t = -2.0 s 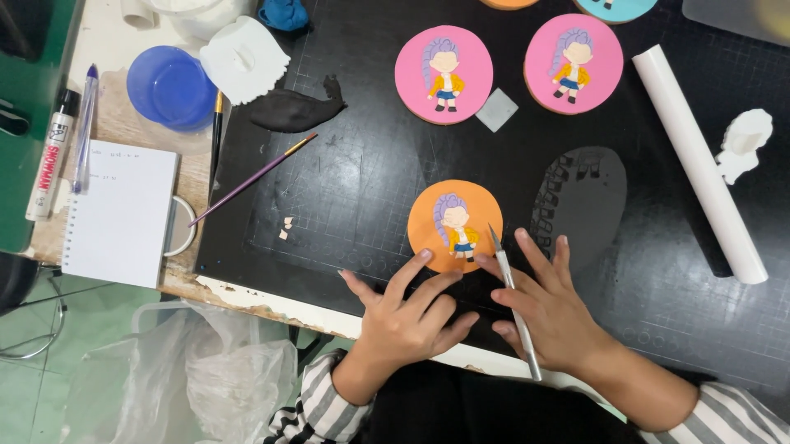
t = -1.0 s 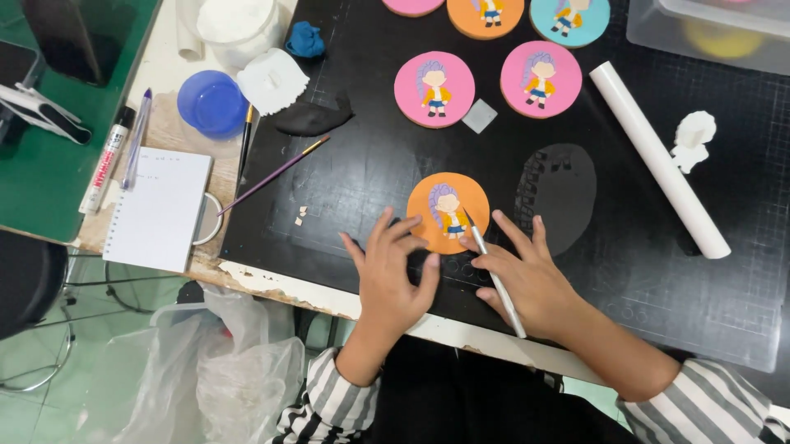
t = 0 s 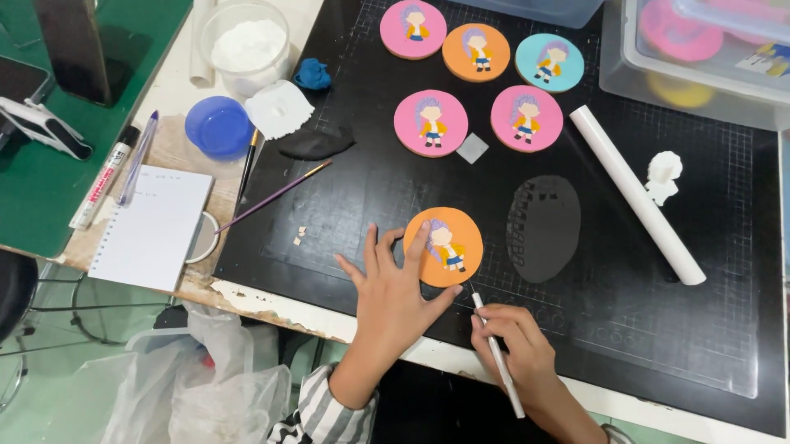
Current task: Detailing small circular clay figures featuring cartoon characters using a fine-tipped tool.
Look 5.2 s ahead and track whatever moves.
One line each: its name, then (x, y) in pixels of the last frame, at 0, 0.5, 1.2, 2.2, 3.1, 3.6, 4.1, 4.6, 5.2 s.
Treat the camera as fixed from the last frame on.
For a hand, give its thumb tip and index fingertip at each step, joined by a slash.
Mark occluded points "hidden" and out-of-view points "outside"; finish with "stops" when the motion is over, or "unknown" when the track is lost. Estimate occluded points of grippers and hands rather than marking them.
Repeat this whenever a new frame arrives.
silver craft knife: (496, 350) (488, 348) (489, 348) (526, 342) (548, 291) (552, 286) (549, 284) (550, 281) (549, 304)
left hand: (457, 287)/(431, 225) (435, 283)/(420, 229) (430, 282)/(420, 231) (457, 302)/(458, 289) (455, 303)/(444, 303) (450, 301)/(451, 295) (446, 303)/(449, 296) (445, 302)/(450, 295) (471, 311)/(460, 313)
right hand: (472, 325)/(479, 332) (466, 323)/(473, 329) (466, 324)/(475, 328) (489, 328)/(499, 328) (515, 284)/(533, 282) (516, 280)/(534, 276) (514, 279)/(530, 273) (518, 275)/(534, 269) (515, 305)/(527, 299)

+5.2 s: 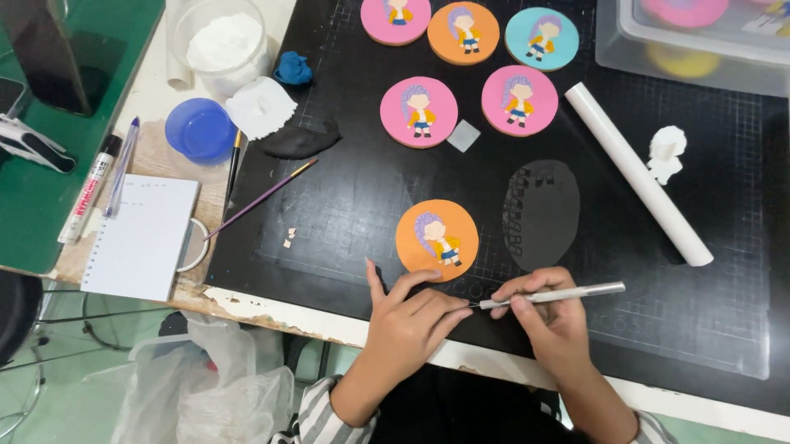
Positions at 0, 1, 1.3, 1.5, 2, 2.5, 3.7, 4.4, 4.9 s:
silver craft knife: (551, 296) (693, 253) (613, 203) (607, 216) (606, 214) (603, 215) (597, 231) (594, 229) (591, 228)
left hand: (469, 308)/(458, 310) (388, 293)/(402, 281) (395, 338)/(384, 338) (394, 319)/(388, 333) (395, 309)/(398, 305) stops
right hand: (516, 299)/(527, 292) (691, 250)/(656, 246) (559, 207)/(575, 206) (556, 220)/(577, 216) (552, 214)/(572, 211) (548, 215)/(568, 212) (543, 223)/(561, 225) (551, 225)/(551, 226) (561, 225)/(552, 217)

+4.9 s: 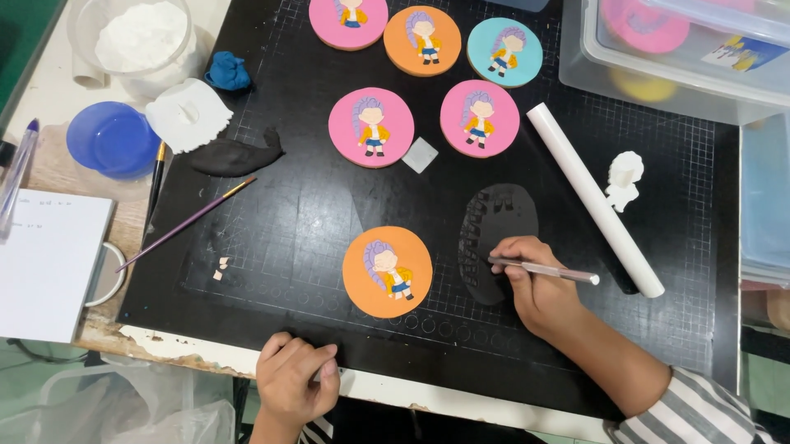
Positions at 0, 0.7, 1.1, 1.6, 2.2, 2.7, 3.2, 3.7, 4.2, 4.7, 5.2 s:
silver craft knife: (543, 269) (538, 275) (538, 278) (549, 303) (543, 306) (540, 312) (538, 314) (550, 208) (529, 202) stops
right hand: (512, 265)/(505, 254) (504, 271)/(509, 260) (503, 276)/(507, 263) (522, 291)/(517, 279) (512, 292)/(511, 287) (507, 293)/(511, 295) (507, 296)/(515, 304) (519, 220)/(527, 197) (505, 220)/(511, 178) stops

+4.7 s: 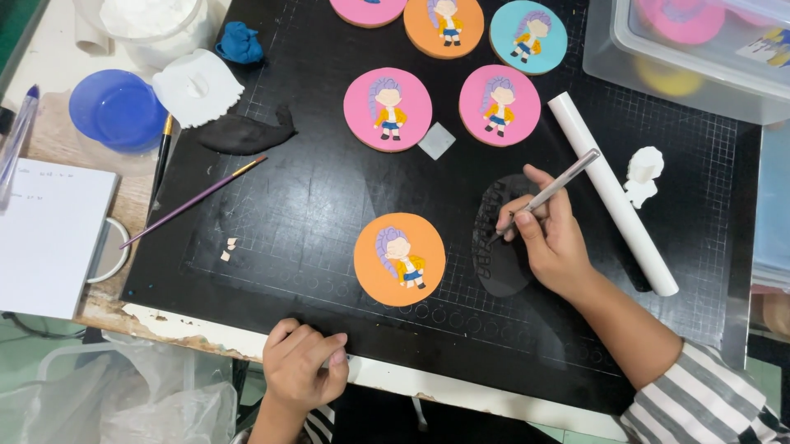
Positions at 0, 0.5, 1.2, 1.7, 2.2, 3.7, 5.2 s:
silver craft knife: (546, 192) (546, 191) (547, 201) (590, 241) (574, 246) (578, 240) (570, 231)
left hand: (337, 348)/(341, 339) (336, 347)/(342, 339) (333, 351)/(340, 341) (336, 355)/(343, 343) (335, 354)/(341, 345) (349, 355)/(353, 345) (460, 279)/(480, 269)
right hand: (520, 213)/(524, 171) (519, 212)/(526, 170) (515, 218)/(529, 186) (550, 239)/(577, 238) (534, 244)/(560, 241) (543, 241)/(562, 235) (539, 233)/(554, 221)

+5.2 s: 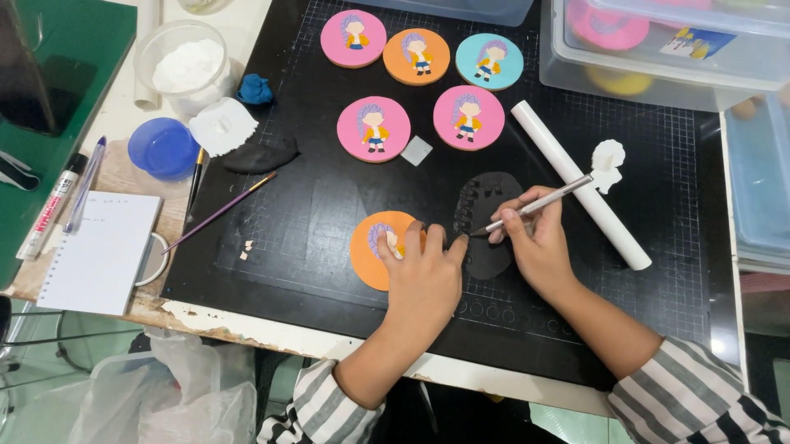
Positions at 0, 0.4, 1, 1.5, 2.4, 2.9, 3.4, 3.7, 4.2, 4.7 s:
silver craft knife: (535, 205) (535, 204) (545, 203) (513, 254) (480, 276) (478, 282) (477, 285) (478, 287) (477, 289) (505, 314)
tiny black clay shoe piece: hidden hidden hidden (445, 281) (402, 282) (400, 280) stops
left hand: (445, 256)/(462, 246) (447, 257)/(463, 246) (441, 264)/(455, 240) (390, 305)/(353, 231) (403, 301)/(388, 285) (407, 306)/(403, 289) (406, 304)/(401, 284) (406, 304)/(399, 282) (406, 303)/(396, 276) (403, 302)/(386, 281)
right hand: (509, 209)/(521, 199) (509, 209)/(522, 198) (527, 204)/(536, 195) (498, 254)/(504, 249) (453, 284)/(467, 271) (447, 290)/(464, 276) (447, 290)/(464, 278) (448, 291)/(463, 279) (447, 290)/(460, 278) (478, 298)/(469, 293)

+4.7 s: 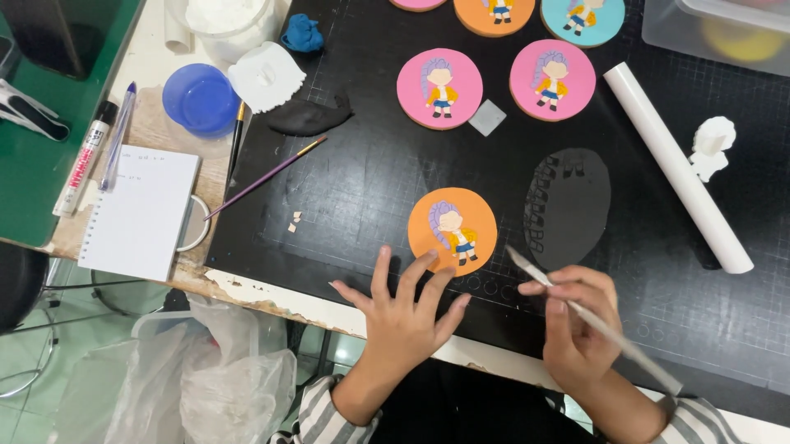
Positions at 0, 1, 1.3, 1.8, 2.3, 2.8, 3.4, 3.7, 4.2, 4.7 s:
silver craft knife: (592, 319) (498, 321) (499, 320) (496, 320) (496, 319) (502, 322) (533, 319) (528, 322) (565, 377) (580, 396)
left hand: (467, 293)/(448, 268) (440, 289)/(450, 265) (442, 287)/(452, 266) (441, 290)/(451, 265) (444, 289)/(452, 267) (440, 291)/(451, 267) (440, 292)/(462, 271) (443, 294)/(462, 273) (506, 385)/(497, 323) (499, 379)/(494, 376)
right hand: (559, 297)/(549, 291) (475, 314)/(485, 311) (475, 313)/(485, 309) (469, 314)/(484, 309) (468, 315)/(482, 305) (475, 318)/(485, 307) (511, 306)/(504, 295) (505, 312)/(495, 288) (537, 373)/(530, 361) (564, 392)/(549, 383)

